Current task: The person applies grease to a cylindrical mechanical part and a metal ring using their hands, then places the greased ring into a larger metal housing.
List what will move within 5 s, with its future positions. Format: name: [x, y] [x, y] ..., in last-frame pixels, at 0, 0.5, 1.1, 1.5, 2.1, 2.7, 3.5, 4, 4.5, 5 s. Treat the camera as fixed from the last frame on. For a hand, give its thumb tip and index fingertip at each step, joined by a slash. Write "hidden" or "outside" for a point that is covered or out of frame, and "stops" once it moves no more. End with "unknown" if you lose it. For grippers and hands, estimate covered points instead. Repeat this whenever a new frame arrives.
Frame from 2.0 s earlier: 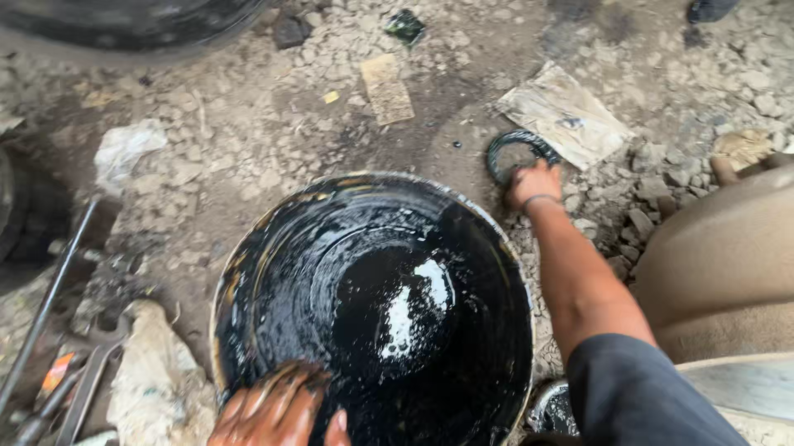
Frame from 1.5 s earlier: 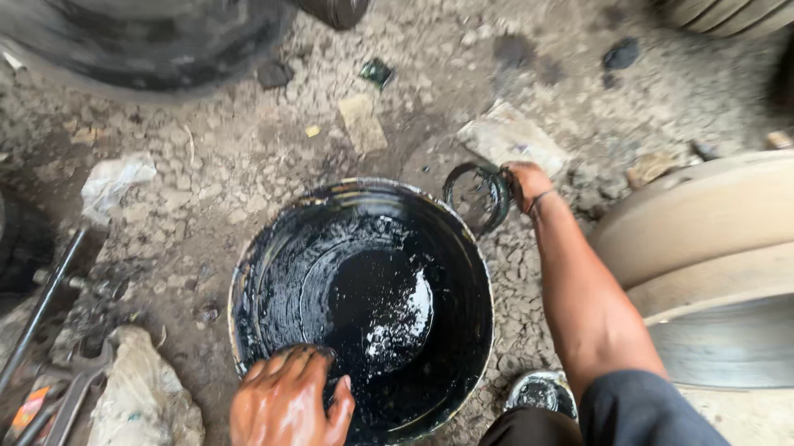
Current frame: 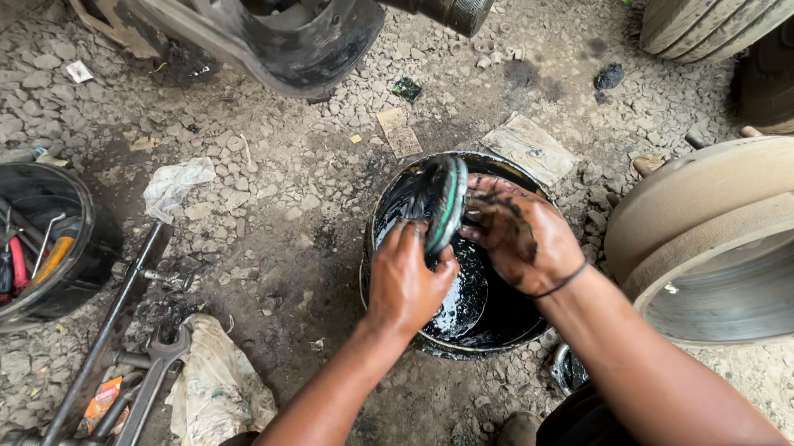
green and black greasy seal ring: [444, 207] [438, 244] [449, 252] [452, 247] [453, 245] [444, 231] [439, 217] [453, 223] [450, 236] [452, 222]
left hand: [445, 247]/[428, 236] [447, 262]/[433, 253] [456, 260]/[431, 245] [459, 251]/[431, 242] [449, 236]/[426, 234] [438, 221]/[413, 213] [426, 227]/[407, 213] [452, 227]/[412, 217] [440, 245]/[424, 244] [431, 237]/[414, 226]
right hand: [499, 197]/[481, 191] [449, 244]/[429, 211] [468, 261]/[461, 234] [471, 257]/[448, 209] [493, 233]/[458, 195] [493, 230]/[473, 196] [484, 238]/[473, 226] [498, 232]/[487, 197] [471, 241]/[457, 215] [486, 227]/[469, 201]

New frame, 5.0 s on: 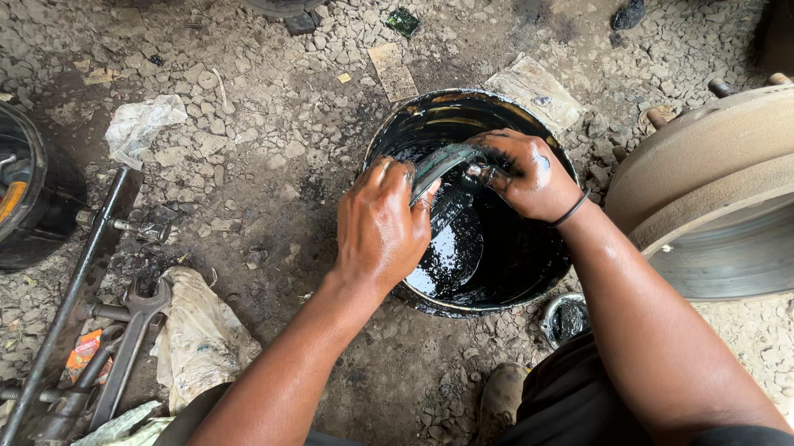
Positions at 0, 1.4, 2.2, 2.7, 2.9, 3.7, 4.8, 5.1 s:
green and black greasy seal ring: [452, 171] [457, 179] [453, 175] [427, 156] [425, 150] [462, 170] [482, 199] [492, 206]
left hand: [428, 187]/[409, 174] [455, 195]/[417, 185] [459, 194]/[426, 189] [418, 160]/[406, 162] [423, 165]/[409, 167] [464, 179]/[439, 182] [486, 191]/[462, 185] [495, 205]/[465, 198]
right hand: [488, 178]/[470, 148] [481, 174]/[471, 151] [477, 189]/[480, 151] [453, 233]/[453, 188] [482, 237]/[454, 200] [466, 285]/[471, 258] [452, 292]/[466, 280] [445, 311]/[455, 284]

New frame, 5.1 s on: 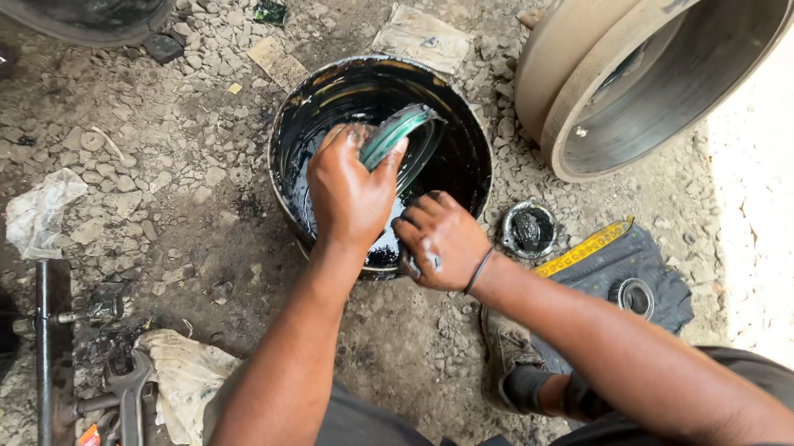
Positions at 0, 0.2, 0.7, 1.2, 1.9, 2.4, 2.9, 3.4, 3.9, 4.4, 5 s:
green and black greasy seal ring: [401, 146] [398, 150] [369, 157] [370, 152] [381, 165] [391, 164] [388, 166] [379, 159] [367, 136] [357, 100] [336, 132]
left hand: [402, 144]/[375, 149] [395, 139]/[369, 145] [360, 132]/[347, 134] [356, 134]/[351, 140] [378, 168]/[372, 172] [390, 161]/[383, 169] [379, 162]/[372, 168] [343, 151]/[342, 151] [325, 156]/[329, 156] [334, 155]/[343, 156] [294, 144]/[311, 145]
right hand: [406, 259]/[405, 232] [406, 264]/[394, 226] [459, 285]/[440, 262] [433, 263]/[437, 218] [394, 178]/[365, 146] [414, 144]/[407, 114] [418, 140]/[429, 109] [419, 139]/[425, 126] [407, 154]/[405, 167] [398, 129]/[378, 148] [417, 233]/[435, 181]

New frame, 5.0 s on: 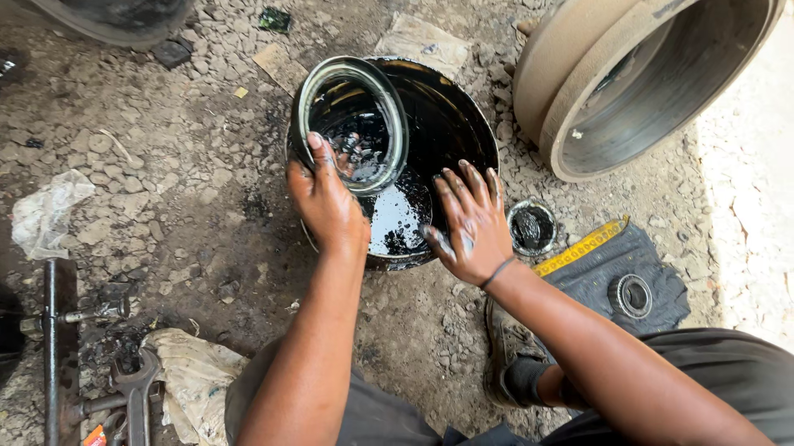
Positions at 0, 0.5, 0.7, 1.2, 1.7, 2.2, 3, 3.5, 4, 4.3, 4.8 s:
green and black greasy seal ring: [350, 126] [352, 135] [357, 147] [367, 156] [421, 122] [453, 103] [468, 88] [469, 86] [464, 91] [450, 107] [426, 177]
left hand: [310, 137]/[325, 139] [321, 145]/[333, 156] [328, 156]/[337, 162] [404, 191]/[372, 166] [441, 213]/[416, 173] [437, 228]/[373, 182] [447, 328]/[402, 271] [306, 219]/[347, 191] [323, 286]/[335, 260] [342, 208]/[319, 195] [391, 174]/[382, 166]
right hand: [426, 226]/[442, 175] [466, 289]/[459, 221] [475, 280]/[463, 231] [458, 150]/[448, 140] [440, 119]/[431, 101] [479, 119]/[469, 103] [508, 87]/[497, 78] [499, 93]/[488, 81] [489, 95]/[480, 87] [464, 103]/[458, 102] [460, 193]/[441, 159]

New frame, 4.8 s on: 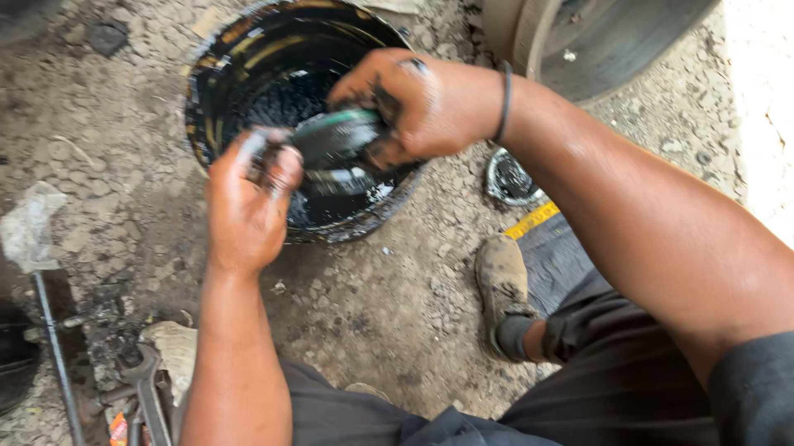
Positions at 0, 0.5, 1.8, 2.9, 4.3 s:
green and black greasy seal ring: [337, 149] [330, 137] [302, 143] [282, 114] [280, 118]
left hand: [296, 152]/[290, 142] [250, 111]/[290, 107] [209, 127]/[253, 161] [173, 112]/[220, 113] [214, 130]/[262, 159]
right hand: [377, 162]/[346, 125] [354, 140]/[296, 108] [346, 174]/[338, 78] [390, 231]/[373, 172] [353, 173]/[355, 86]

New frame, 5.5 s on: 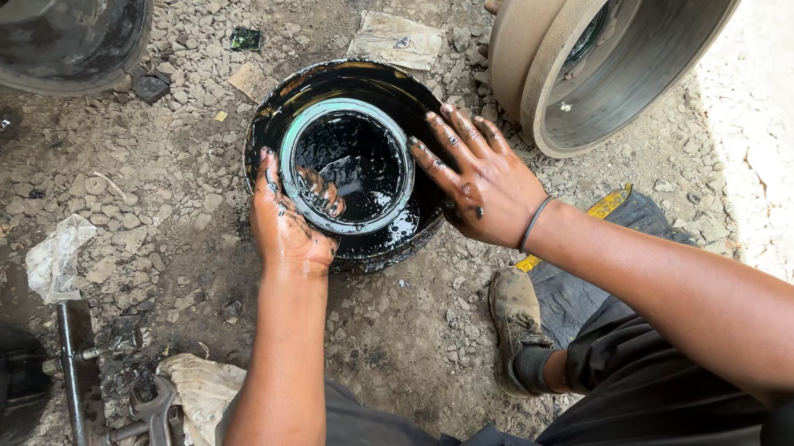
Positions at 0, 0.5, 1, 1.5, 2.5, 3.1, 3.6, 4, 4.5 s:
green and black greasy seal ring: [347, 166] [342, 173] [336, 171] [359, 186] [324, 163] [357, 168] [348, 173] stops
left hand: [261, 151]/[293, 163] [257, 161]/[293, 173] [252, 171]/[289, 168] [294, 182]/[328, 165] [264, 153]/[297, 149] [317, 140]/[339, 183] [322, 139]/[344, 164] [318, 145]/[343, 168] [326, 148]/[347, 177]
right hand: [448, 207]/[413, 141] [450, 210]/[401, 171] [426, 274]/[371, 224] [402, 267]/[349, 213] [435, 289]/[428, 263] [382, 120]/[349, 100] [387, 119]/[351, 95] [383, 141]/[357, 105] [383, 155]/[374, 116]

